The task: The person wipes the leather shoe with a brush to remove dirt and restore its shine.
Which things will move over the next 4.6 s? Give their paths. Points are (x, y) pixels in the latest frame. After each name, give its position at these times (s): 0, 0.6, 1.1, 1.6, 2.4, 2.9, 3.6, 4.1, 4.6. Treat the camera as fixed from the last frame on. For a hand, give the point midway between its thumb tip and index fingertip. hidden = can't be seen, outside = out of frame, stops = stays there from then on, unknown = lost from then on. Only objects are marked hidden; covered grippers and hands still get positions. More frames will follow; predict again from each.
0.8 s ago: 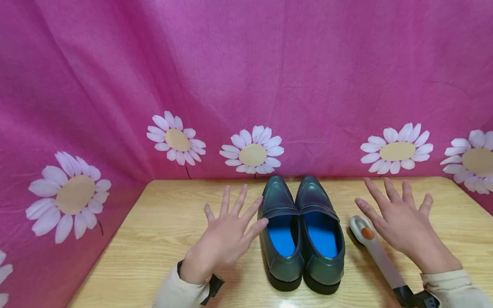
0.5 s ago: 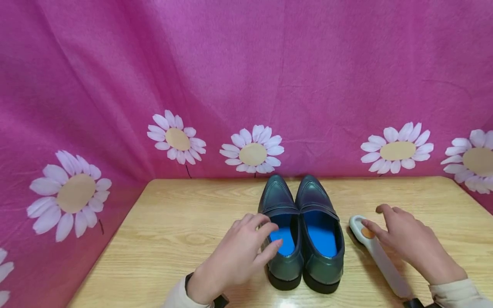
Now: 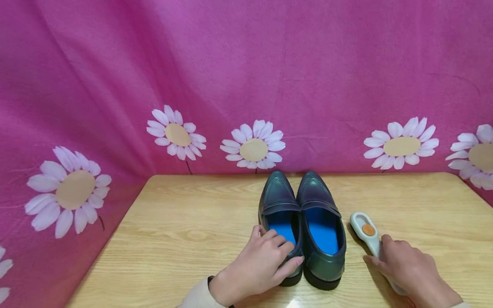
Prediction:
dark green leather loafer: (280, 224) (280, 224) (276, 225) (263, 227) (238, 242) (228, 239) (238, 243) (259, 230) (248, 239)
white shoe brush with orange button: (373, 240) (372, 237) (371, 233) (382, 209) (263, 231) (247, 244) (226, 262) (233, 255) (224, 253)
dark green leather loafer: (322, 229) (322, 229) (322, 229) (322, 229) (322, 229) (322, 229) (322, 229) (323, 214) (322, 214)
left hand: (299, 251) (298, 251) (277, 253) (239, 243) (202, 250) (193, 242) (194, 232) (220, 224) (208, 231)
right hand: (370, 251) (373, 249) (375, 242) (381, 214) (269, 234) (253, 248) (231, 270) (240, 260) (228, 263)

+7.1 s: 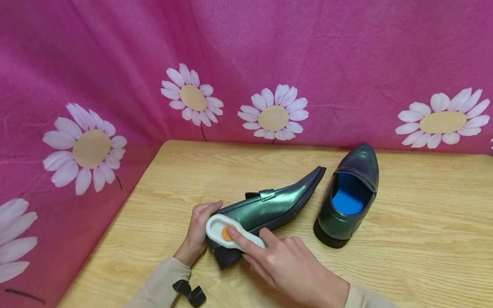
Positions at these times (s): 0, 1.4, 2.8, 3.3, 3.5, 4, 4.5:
dark green leather loafer: (260, 214) (250, 213) (233, 219) (237, 219) stops
white shoe brush with orange button: (233, 235) (242, 220) (256, 218) (265, 214) (273, 206) (264, 216) (273, 205)
left hand: (227, 206) (204, 202) stops
right hand: (244, 236) (249, 228) (262, 224) (271, 219) (276, 212) (270, 222) (276, 214)

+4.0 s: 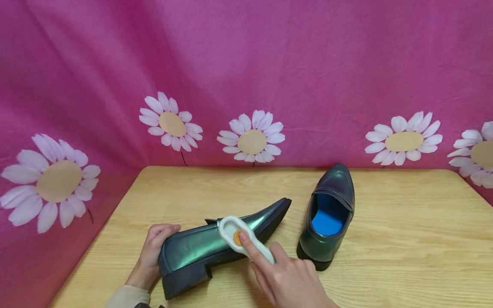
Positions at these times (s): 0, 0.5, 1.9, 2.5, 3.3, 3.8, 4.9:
dark green leather loafer: (216, 245) (218, 243) (206, 243) (203, 242) stops
white shoe brush with orange button: (244, 240) (253, 227) (234, 251) (253, 227) (246, 238) (241, 239) (271, 207)
left hand: (184, 227) (183, 228) (172, 225) (165, 225) stops
right hand: (250, 246) (256, 236) (245, 250) (258, 231) (248, 247) (247, 247) (274, 214)

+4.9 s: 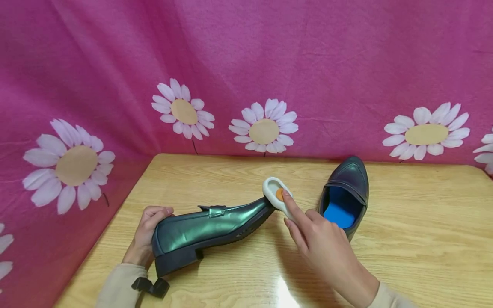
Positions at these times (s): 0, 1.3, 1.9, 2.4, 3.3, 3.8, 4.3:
dark green leather loafer: (212, 229) (221, 222) (230, 241) (238, 244) (257, 243) (256, 236) (256, 239)
white shoe brush with orange button: (283, 198) (265, 209) (259, 223) (253, 219) (272, 236) (275, 214) (273, 231)
left hand: (177, 213) (169, 207) (176, 220) (193, 221) (215, 209) (218, 208) (221, 200)
right hand: (285, 206) (269, 220) (264, 226) (258, 224) (280, 238) (280, 220) (280, 235)

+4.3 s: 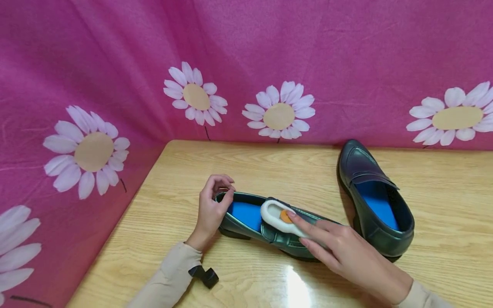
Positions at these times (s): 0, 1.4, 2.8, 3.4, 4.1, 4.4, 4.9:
white shoe brush with orange button: (289, 220) (290, 219) (281, 235) (291, 221) (292, 230) (298, 210) (298, 220)
left hand: (236, 188) (226, 190) (221, 190) stops
right hand: (297, 225) (295, 224) (288, 236) (295, 225) (298, 234) (300, 218) (301, 227)

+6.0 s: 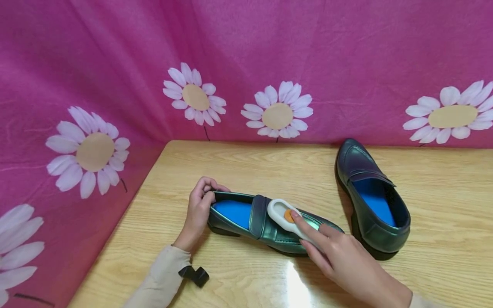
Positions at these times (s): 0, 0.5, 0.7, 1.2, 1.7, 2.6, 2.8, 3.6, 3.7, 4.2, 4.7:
white shoe brush with orange button: (293, 219) (295, 221) (295, 213) (299, 212) (288, 226) (274, 205) (266, 232) (286, 215) (282, 224) (269, 218) (277, 208)
left hand: (220, 189) (211, 195) stops
right hand: (297, 226) (300, 228) (298, 220) (302, 220) (297, 231) (279, 214) (276, 233) (291, 221) (289, 228) (277, 221) (282, 216)

